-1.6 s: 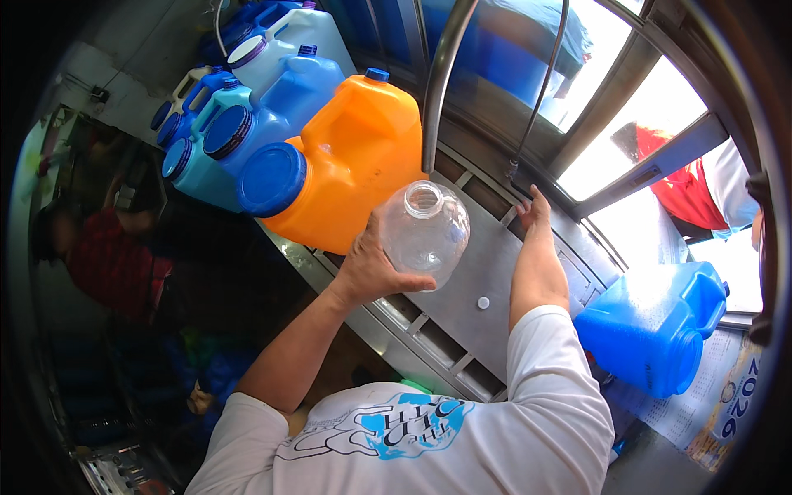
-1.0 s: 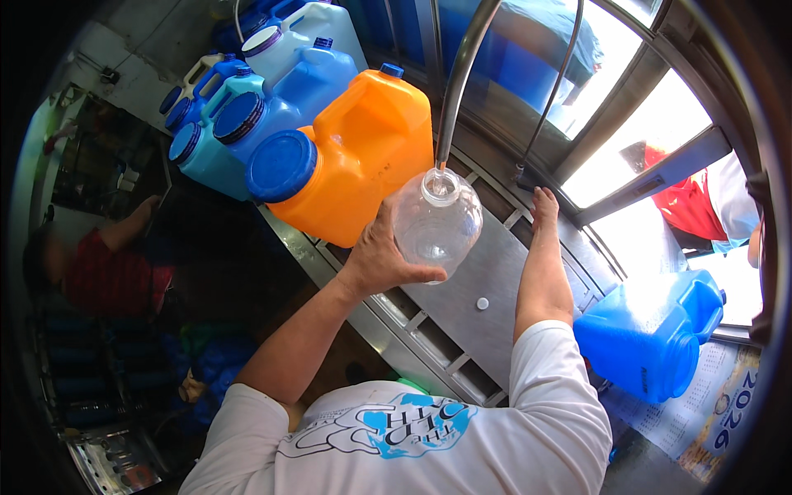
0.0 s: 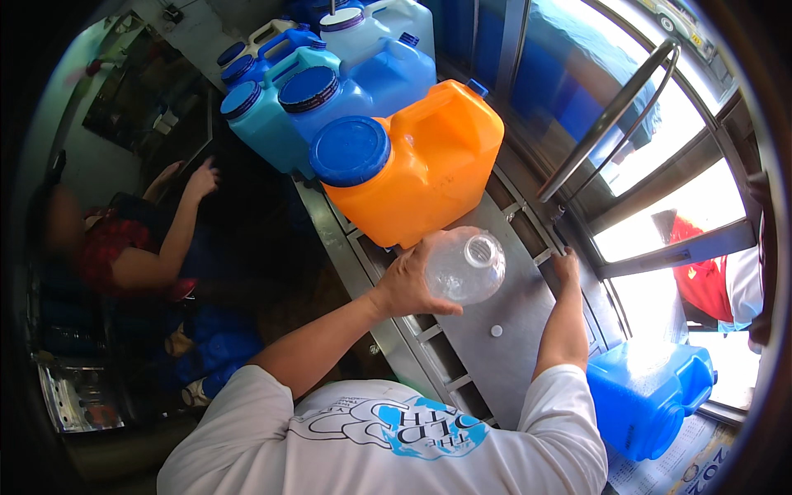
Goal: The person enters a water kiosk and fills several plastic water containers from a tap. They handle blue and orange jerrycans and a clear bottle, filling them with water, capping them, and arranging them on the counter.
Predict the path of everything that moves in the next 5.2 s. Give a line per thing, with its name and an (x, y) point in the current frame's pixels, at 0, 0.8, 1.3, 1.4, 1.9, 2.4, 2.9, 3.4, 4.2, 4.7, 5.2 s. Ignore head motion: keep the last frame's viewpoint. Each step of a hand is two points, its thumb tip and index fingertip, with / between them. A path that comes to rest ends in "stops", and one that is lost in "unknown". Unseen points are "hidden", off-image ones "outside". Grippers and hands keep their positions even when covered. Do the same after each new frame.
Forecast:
clear plastic bottle: (464, 265) (431, 300) (392, 281) (317, 246) (201, 207) (167, 198) (150, 189) (148, 176) (135, 151) (135, 167) (234, 289)
small white bottle cap: (496, 330) (465, 332) (448, 333) (408, 325) (262, 212) (185, 142) (192, 147) (199, 151) hidden hidden hidden
left hand: (458, 312)/(452, 233) (425, 327)/(423, 266) (383, 322)/(371, 242) (330, 286)/(309, 214) (206, 224)/(192, 189) (169, 188)/(160, 179) (169, 175)/(167, 171) (168, 159)/(169, 158) (164, 136)/(164, 136) (159, 166)/(162, 131) (238, 297)/(249, 262)
right hand: (552, 255)/(568, 246) (495, 331)/(497, 324) (461, 333)/(462, 320) (431, 324)/(430, 312) (294, 238)/(292, 232) (193, 134)/(193, 137) (197, 155)/(196, 160) (206, 152)/(206, 152) (203, 132)/(205, 123) (215, 167)/(217, 167) (400, 339)/(407, 333)

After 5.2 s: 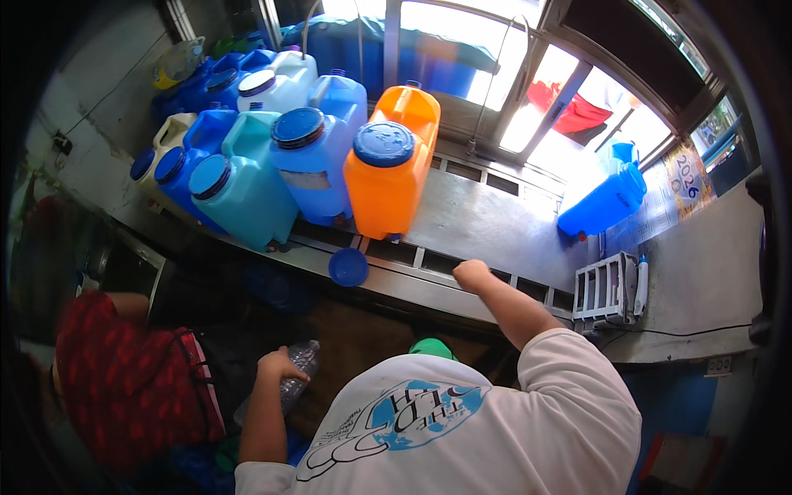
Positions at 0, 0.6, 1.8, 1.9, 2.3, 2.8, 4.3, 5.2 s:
clear plastic bottle: (291, 381) (459, 178) (473, 159) (474, 160) (477, 154) (480, 152) stops
dark tap lever: hidden (469, 162) (469, 162) (469, 162) (473, 156) (477, 150) (493, 139) (510, 125)
left hand: (304, 381)/(281, 349) (473, 203)/(438, 157) (494, 181)/(454, 143) (494, 182)/(454, 143) (497, 177)/(460, 137) (498, 176)/(462, 135) stops
right hand: (452, 289)/(452, 284) (482, 201)/(485, 201) (480, 155)/(480, 157) (479, 155)/(480, 156) (477, 152)/(479, 153) (476, 152)/(479, 151) (477, 160)/(479, 155) (483, 219)/(482, 215)

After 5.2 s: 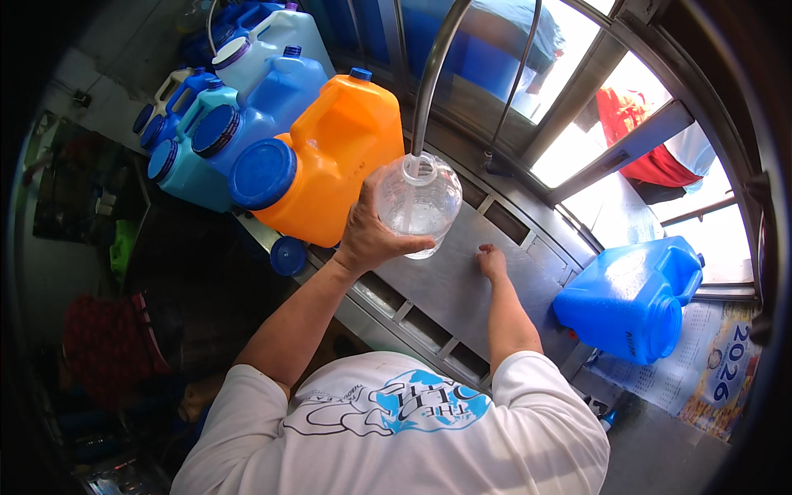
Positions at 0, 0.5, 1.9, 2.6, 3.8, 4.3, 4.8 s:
small white bottle cap: hidden (480, 271) (436, 252) stops
right hand: (476, 254)/(481, 247) (476, 274)/(481, 267) (440, 241)/(431, 232) stops

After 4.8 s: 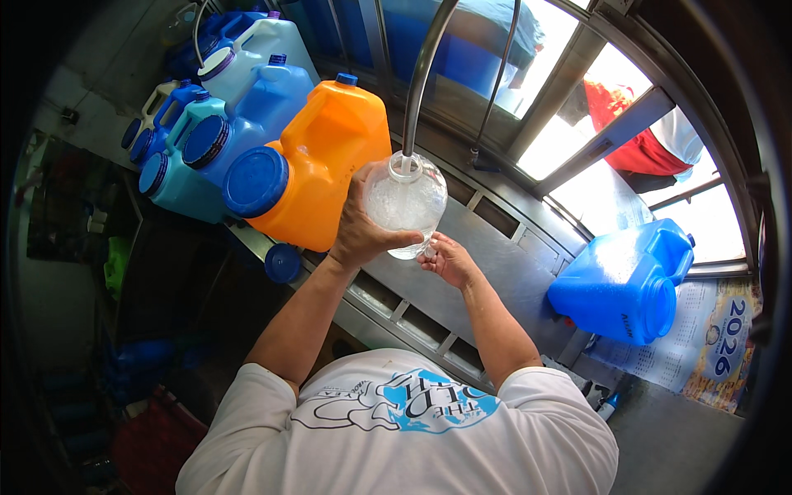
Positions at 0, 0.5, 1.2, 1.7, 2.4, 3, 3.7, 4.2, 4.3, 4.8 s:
right hand: (431, 241)/(420, 232) (432, 241)/(421, 232) (467, 207)/(472, 195) (496, 179)/(495, 165) (498, 187)/(498, 168) (498, 189)/(499, 169) (498, 192)/(500, 172) (493, 180)/(499, 169) (493, 179)/(499, 169) (493, 186)/(500, 170)

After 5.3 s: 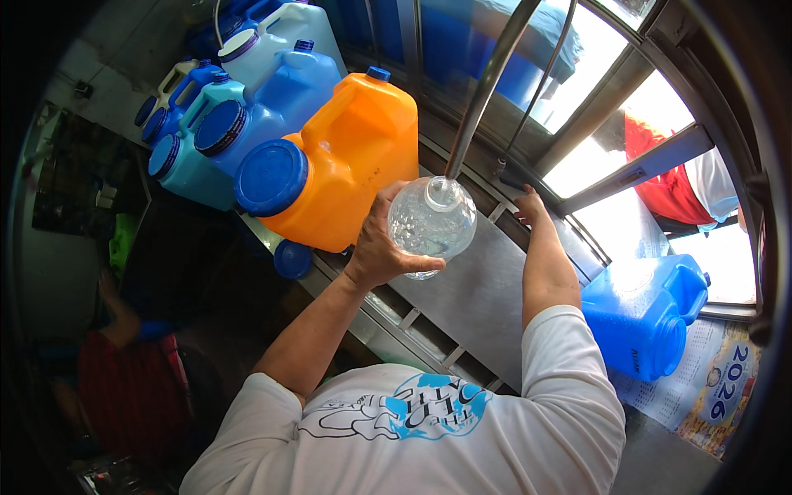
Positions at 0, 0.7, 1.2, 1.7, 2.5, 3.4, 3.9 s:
clear plastic bottle: (432, 223) (431, 220) (431, 219) (431, 226) (452, 266) (418, 283) (510, 286)
right hand: (516, 201)/(525, 184) (515, 202)/(525, 185) (515, 203)/(525, 186) (505, 202)/(514, 192) (479, 271)/(469, 250) (414, 292)/(431, 285) (526, 290)/(545, 284)

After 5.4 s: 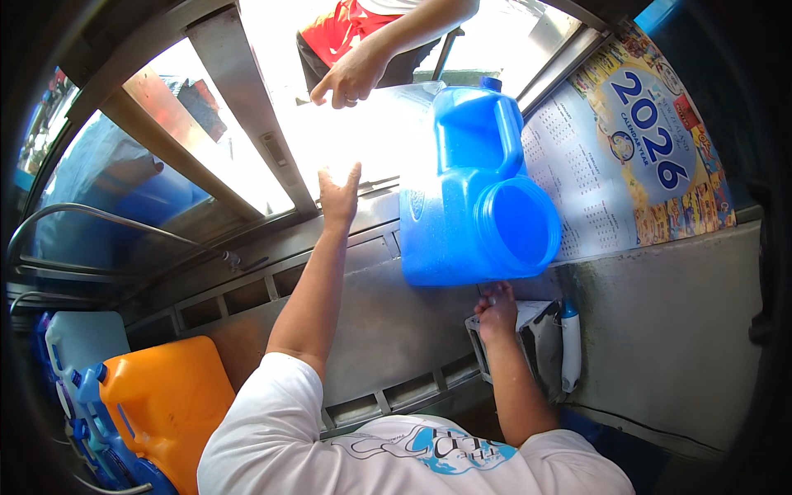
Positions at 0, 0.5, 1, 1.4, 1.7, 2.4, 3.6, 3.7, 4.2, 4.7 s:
open blue jerrycan: (474, 189) (428, 231) (219, 394) (207, 402) (207, 402) (207, 402) (201, 397) (200, 397) (201, 399) (202, 386)
metal-framed sliding window: (186, 151) (186, 151) (186, 151) (189, 177) (184, 177) (226, 161) (200, 339) stops
dark tap lever: (252, 264) (252, 264) (252, 264) (252, 264) (252, 264) (252, 264) (269, 261) (268, 262) (265, 261) hidden
left hand: (362, 165)/(323, 162) (364, 240)/(403, 200) (170, 471)/(175, 401) outside/(191, 458) (198, 485)/outside outside (260, 475)/(184, 437) (259, 474)/(183, 437) (259, 477)/(183, 439) (268, 460)/(185, 435)
right hand: (496, 284)/(497, 279) (492, 240)/(481, 235) (281, 369)/(277, 360) (285, 117)/(274, 90) (292, 80)/(283, 62) (348, 66)/(355, 53) (255, 243)/(260, 230) (256, 245)/(259, 233) (258, 251)/(258, 232) (268, 242)/(258, 233)

